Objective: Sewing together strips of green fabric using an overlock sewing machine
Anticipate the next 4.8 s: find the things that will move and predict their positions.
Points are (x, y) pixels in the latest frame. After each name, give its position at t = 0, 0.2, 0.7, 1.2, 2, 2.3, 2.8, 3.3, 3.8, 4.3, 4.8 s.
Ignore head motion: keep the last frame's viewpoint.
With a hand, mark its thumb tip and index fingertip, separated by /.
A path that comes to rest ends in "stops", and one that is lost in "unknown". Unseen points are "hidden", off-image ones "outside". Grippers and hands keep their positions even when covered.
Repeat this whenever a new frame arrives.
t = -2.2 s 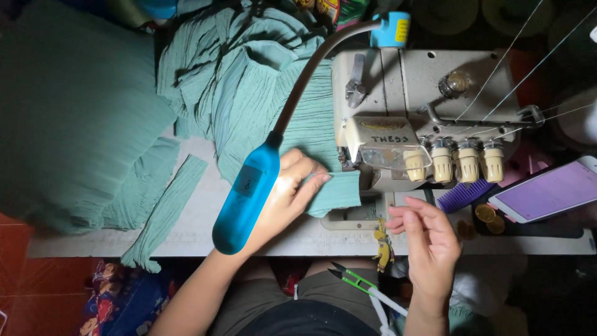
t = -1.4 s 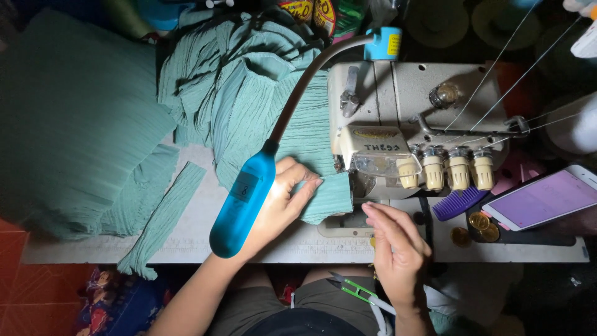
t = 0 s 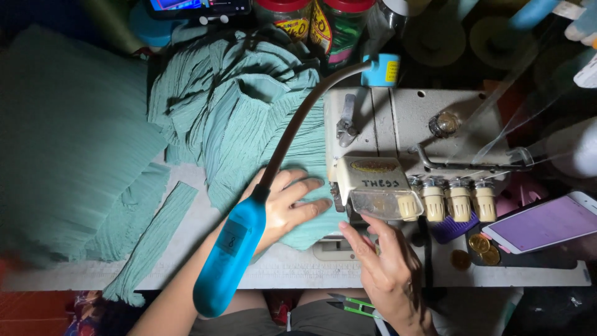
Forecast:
narrow green fabric strip: (312, 230) (301, 223) (252, 223) (252, 223) hidden hidden hidden hidden hidden hidden hidden
pleated green fabric panel: (70, 140) (70, 140) (70, 140) (70, 140) (231, 286) (292, 253) (314, 253) (322, 242) (312, 229) (318, 231) (313, 233)
narrow green fabric strip: (152, 241) (152, 241) (152, 241) (152, 241) (152, 241) (152, 241) (152, 241) (152, 241) (176, 206) (149, 245) (338, 265)
left hand: (308, 200)/(327, 200) (306, 187)/(324, 189) (283, 126)/(299, 115) (114, 240)/(73, 200) outside (321, 222)/(312, 229) (322, 245)/(323, 208) (254, 246)/(266, 232) (180, 214)/(171, 215) (137, 182)/(146, 187) (338, 254)/(326, 261)
right hand: (376, 233)/(343, 221) (385, 232)/(342, 213) (345, 274)/(330, 267) (288, 309)/(277, 306) outside (299, 298)/(298, 302) (319, 290)/(312, 265) (317, 283)/(313, 264) (313, 284)/(310, 266) (313, 280)/(309, 264) (324, 273)/(322, 265)

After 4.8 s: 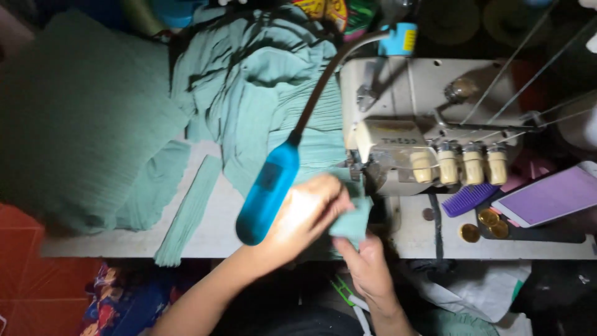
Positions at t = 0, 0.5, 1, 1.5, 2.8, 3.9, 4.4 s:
chain of sewn green fabric pieces: (261, 84) (261, 84) (261, 84) (261, 84) (265, 89) (267, 90) (267, 95)
pleated green fabric panel: (322, 210) (329, 223) (334, 214) (330, 205) (315, 175) (302, 161) (309, 128)
narrow green fabric strip: (350, 222) (347, 211) (350, 206) (349, 203) (353, 209) hidden hidden
left hand: (352, 202)/(341, 210) (341, 177)/(329, 188) (343, 163)/(333, 174) (344, 202)/(342, 191) (347, 201)/(353, 187) (312, 54)/(316, 58) (214, 122)/(216, 136)
right hand: (336, 237)/(333, 229) (332, 245)/(324, 235) (341, 230)/(334, 216) (342, 232)/(334, 217) (346, 241)/(351, 218) (350, 212)/(349, 191) (345, 221)/(347, 198)

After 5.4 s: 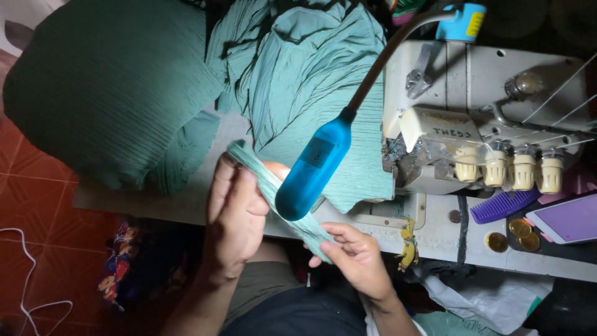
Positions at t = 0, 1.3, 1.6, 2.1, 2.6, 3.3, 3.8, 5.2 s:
chain of sewn green fabric pieces: (303, 89) (303, 89) (303, 89) (303, 89) (303, 89) (303, 89) (303, 89) (312, 64)
narrow green fabric strip: (277, 198) (380, 188) (377, 183) (374, 189) (376, 187) (373, 184) (372, 183) (325, 189)
left hand: (249, 166)/(270, 165) (380, 174)/(368, 176) (377, 160)/(361, 169) (391, 170)/(376, 175) (389, 167)/(372, 171) (379, 165)/(373, 163) (365, 155)/(382, 160) (366, 149)/(380, 118)
right hand: (321, 246)/(315, 228) (424, 204)/(418, 209) (431, 206)/(423, 208) (405, 197)/(401, 183) (418, 200)/(397, 187) (418, 202)/(392, 189) (418, 199)/(390, 187) (457, 216)/(446, 205)

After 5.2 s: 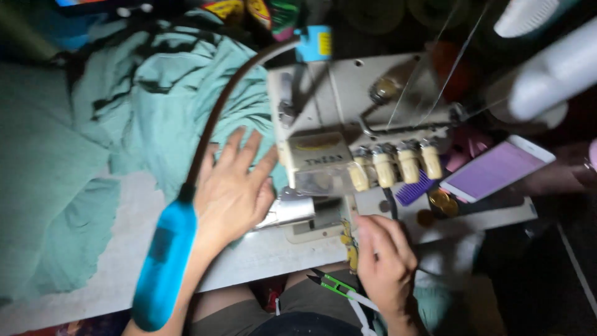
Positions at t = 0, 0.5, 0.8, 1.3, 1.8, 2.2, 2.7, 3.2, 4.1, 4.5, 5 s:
green-handled thread snips: (331, 284) (411, 324) outside outside (319, 230) (319, 224) (267, 272) (249, 276) (242, 290) outside (236, 322)
chain of sewn green fabric pieces: (187, 112) (192, 122) (210, 121) (179, 104) (161, 136) (167, 147) (152, 190) (135, 175) (22, 302) (116, 260) (120, 245)
narrow green fabric strip: (244, 233) (235, 260) (247, 245) (237, 229) (227, 281) (218, 279) hidden hidden hidden hidden hidden
left hand: (270, 183)/(275, 148) (246, 175)/(238, 137) (244, 162)/(237, 151) (233, 161)/(224, 165) (200, 227)/(197, 221) (199, 245)/(197, 246) outside outside outside outside outside
right hand: (369, 225)/(357, 217) (483, 253)/(479, 246) (423, 327)/outside outside (300, 258)/(304, 237) (297, 254)/(304, 234) (244, 310)/(234, 293) (221, 328)/(203, 311) (210, 332)/(198, 319) outside outside

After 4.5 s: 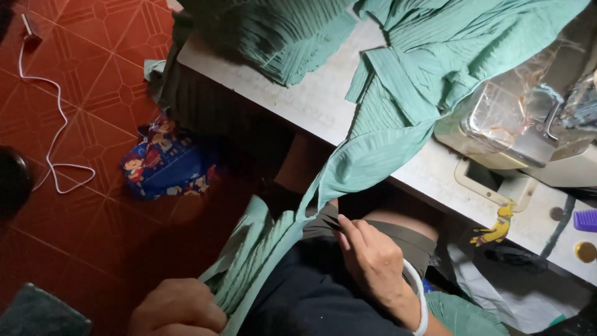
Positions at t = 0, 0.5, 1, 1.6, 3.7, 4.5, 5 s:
green-handled thread snips: (336, 225) (357, 207) (377, 213) (390, 173) hidden (448, 133) (441, 96)
chain of sewn green fabric pieces: (434, 61) (471, 45) (498, 22) (528, 15) outside outside outside
bunch of green fabric pieces: (247, 266) (187, 258) (270, 215) (332, 202) (318, 211) (290, 201) (265, 193)
left hand: (178, 290)/(172, 306) (205, 245)/(200, 247) (338, 224)/(332, 184) (345, 241)/(352, 218) (312, 218)/(332, 224) (247, 227)/(262, 232) (259, 206)/(252, 179)
right hand: (342, 230)/(341, 217) (344, 204)/(361, 184) (378, 215)/(363, 199) (393, 180)/(396, 165) (367, 256)/(345, 257) (444, 128)/(474, 99) (453, 104)/(452, 105)

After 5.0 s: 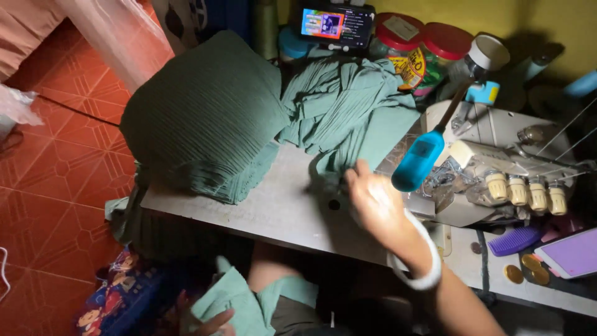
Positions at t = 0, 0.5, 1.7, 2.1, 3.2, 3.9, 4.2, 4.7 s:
green-handled thread snips: (345, 187) (316, 293) (308, 287) (336, 284) (325, 232) (341, 228) (312, 225) (301, 252)
chain of sewn green fabric pieces: (350, 112) (328, 139) (338, 130) (339, 128) (339, 128) (339, 128) (339, 128) (346, 117)
bunch of green fabric pieces: (238, 303) (247, 316) (250, 315) (257, 307) hidden (258, 305) (260, 306) (255, 309)
left hand: (233, 319)/(223, 292) outside (264, 323)/(263, 299) outside/(255, 331) unknown
right hand: (355, 190)/(354, 191) (305, 311)/(303, 265) (311, 283)/(300, 278) (327, 275)/(326, 257) (331, 238)/(329, 221) (343, 234)/(344, 218) (339, 225)/(320, 218) (311, 260)/(298, 245)

